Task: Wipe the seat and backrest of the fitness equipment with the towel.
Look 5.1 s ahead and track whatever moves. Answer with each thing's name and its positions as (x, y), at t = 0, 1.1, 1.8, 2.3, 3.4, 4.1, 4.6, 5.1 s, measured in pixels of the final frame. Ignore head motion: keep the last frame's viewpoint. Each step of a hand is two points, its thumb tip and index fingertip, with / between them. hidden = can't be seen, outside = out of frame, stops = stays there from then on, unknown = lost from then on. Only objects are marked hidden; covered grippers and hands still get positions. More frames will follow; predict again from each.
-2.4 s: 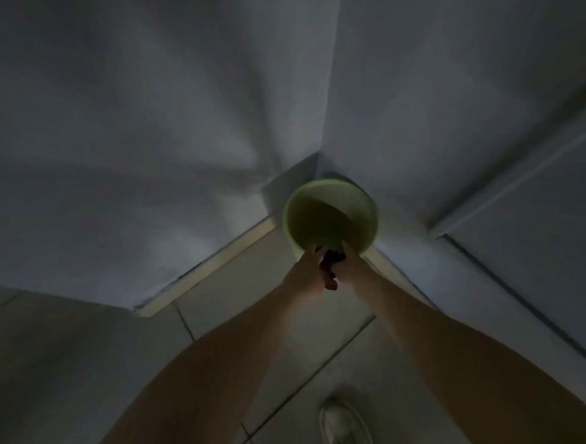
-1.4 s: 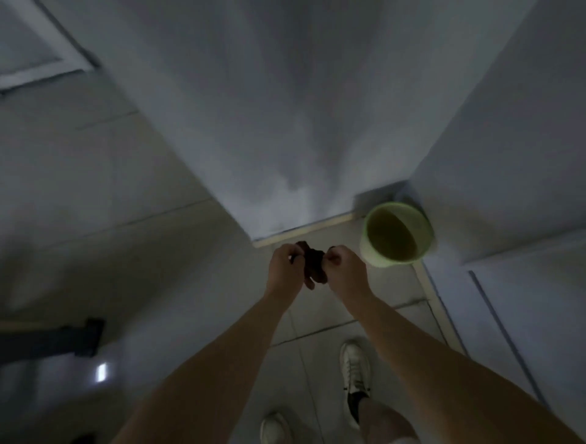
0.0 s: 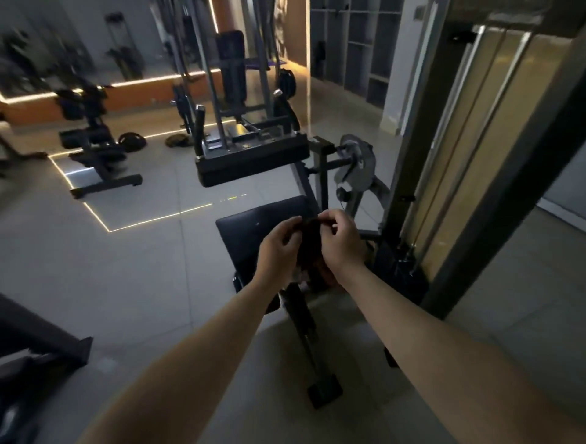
dark reddish-brown towel: (311, 247) (276, 232) (292, 223) (318, 211) (310, 220) (303, 223) (291, 225) (295, 230)
left hand: (298, 232)/(300, 218) (289, 236)/(297, 232) (285, 239)/(287, 238) (320, 220)/(333, 218) (303, 233)/(318, 237) (294, 236)/(305, 248) (278, 239)/(290, 251) (293, 236)/(310, 246)
right hand: (325, 223)/(318, 216) (313, 232)/(324, 226) (314, 228)/(330, 232) (309, 231)/(323, 233) (303, 240)/(311, 239) (288, 254)/(295, 258) (290, 257)/(299, 259) (273, 248)/(280, 253)

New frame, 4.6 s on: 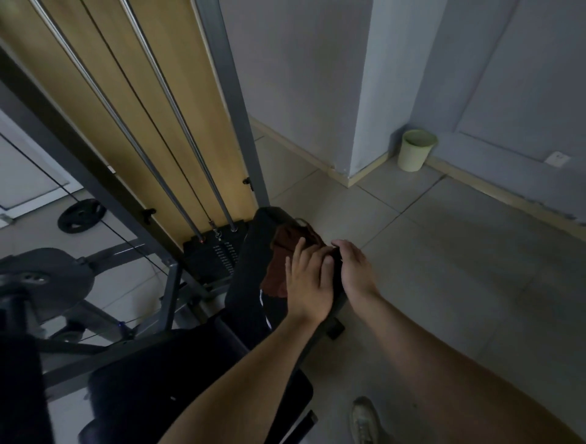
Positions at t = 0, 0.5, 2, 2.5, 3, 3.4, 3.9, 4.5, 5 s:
dark reddish-brown towel: (287, 259) (288, 260) (276, 250) (308, 296) (283, 308) (257, 321) (261, 315) (264, 307) (276, 274)
left hand: (325, 259)/(329, 249) (314, 244)/(313, 233) (309, 234)/(304, 219) (350, 311)/(337, 279) (311, 292)/(290, 270) (263, 297)/(248, 296) (268, 291)/(253, 284) (275, 284)/(261, 273) (307, 267)/(288, 245)
right hand: (341, 243)/(329, 245) (344, 258)/(333, 263) (324, 236)/(316, 228) (342, 265)/(332, 256) (294, 268)/(284, 248) (296, 277)/(286, 258) (300, 268)/(292, 242) (300, 264)/(290, 244) (300, 243)/(294, 226)

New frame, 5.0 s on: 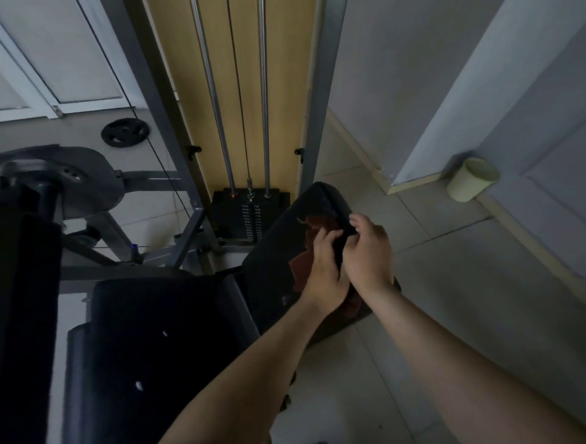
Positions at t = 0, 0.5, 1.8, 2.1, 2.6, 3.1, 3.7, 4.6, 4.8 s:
dark reddish-brown towel: (316, 256) (298, 220) (321, 261) (334, 265) (327, 324) (361, 290) (303, 328) (275, 327) (270, 336)
left hand: (352, 261)/(339, 231) (322, 197)/(311, 182) (361, 249)/(347, 219) (369, 267)/(364, 237) (368, 325)/(347, 291) (402, 307)/(406, 275) (349, 329)/(317, 297) (288, 311)/(278, 292) (281, 314)/(269, 302)
right hand: (355, 234)/(353, 213) (345, 234)/(348, 216) (373, 257)/(367, 242) (388, 280)/(381, 260) (398, 303)/(392, 279) (408, 296)/(403, 274) (358, 307)/(353, 275) (313, 323)/(309, 303) (317, 326)/(306, 309)

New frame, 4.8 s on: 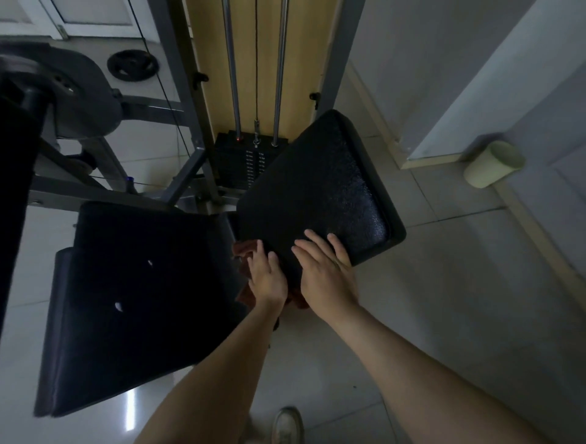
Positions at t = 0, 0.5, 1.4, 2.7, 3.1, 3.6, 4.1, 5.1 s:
dark reddish-brown towel: (256, 273) (319, 255) (364, 226) (262, 310) (288, 296) (222, 278) (237, 210) (215, 228)
left hand: (270, 251)/(260, 240) (374, 261)/(357, 229) (342, 266)/(351, 225) (254, 295)/(265, 280) (243, 298)/(257, 281) (224, 255)/(234, 256) (238, 211)/(232, 190) (234, 229)/(233, 213)
right hand: (306, 262)/(298, 246) (356, 241)/(353, 214) (367, 230)/(396, 212) (285, 293)/(296, 291) (285, 288)/(298, 288) (223, 257)/(217, 255) (244, 234)/(243, 225) (243, 244)/(241, 233)

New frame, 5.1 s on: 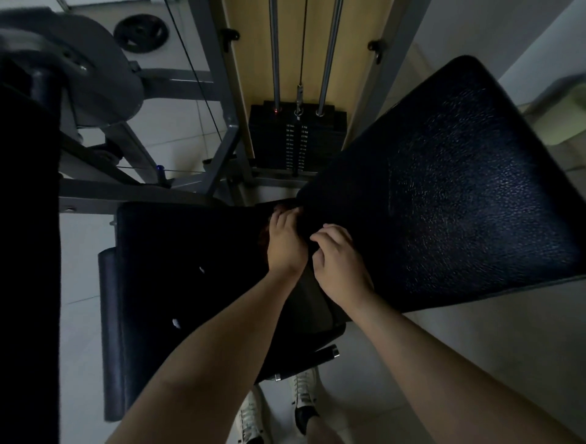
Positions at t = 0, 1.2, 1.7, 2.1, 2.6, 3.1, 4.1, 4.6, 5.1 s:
dark reddish-brown towel: (275, 229) (279, 279) (292, 286) (310, 351) (285, 343) (294, 329) (308, 330) (286, 310) hidden
left hand: (298, 229)/(295, 209) (281, 288)/(284, 274) (312, 313)/(311, 292) (308, 366)/(305, 336) (276, 343)/(279, 317) (279, 344)/(282, 320) (267, 344)/(267, 321) (256, 326)/(260, 307) (260, 339)/(264, 321)
right hand: (321, 252)/(315, 238) (294, 271)/(290, 242) (312, 309)/(309, 292) (314, 347)/(318, 334) (290, 346)/(292, 328) (289, 349)/(286, 334) (284, 346)/(280, 328) (270, 327)/(264, 307) (282, 354)/(275, 339)

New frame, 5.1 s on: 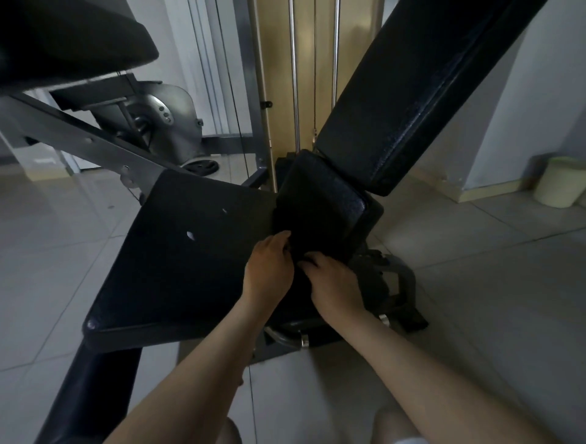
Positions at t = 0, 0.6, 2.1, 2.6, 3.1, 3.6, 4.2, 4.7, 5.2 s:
dark reddish-brown towel: hidden hidden (299, 322) (183, 295) (87, 306) (112, 312) (164, 284) (232, 246) (237, 244)
left hand: (282, 248)/(287, 233) (319, 284)/(315, 269) (247, 291)/(249, 276) (143, 298)/(141, 281) (81, 315)/(83, 289) (86, 313)/(100, 288) (122, 282)/(119, 260) (165, 258)/(154, 243) (163, 255)/(156, 241)
right hand: (308, 275)/(299, 261) (346, 287)/(338, 278) (304, 278)/(299, 269) (188, 290)/(178, 270) (86, 310)/(77, 295) (118, 306)/(102, 290) (150, 264)/(137, 252) (245, 244)/(240, 232) (248, 242)/(240, 230)

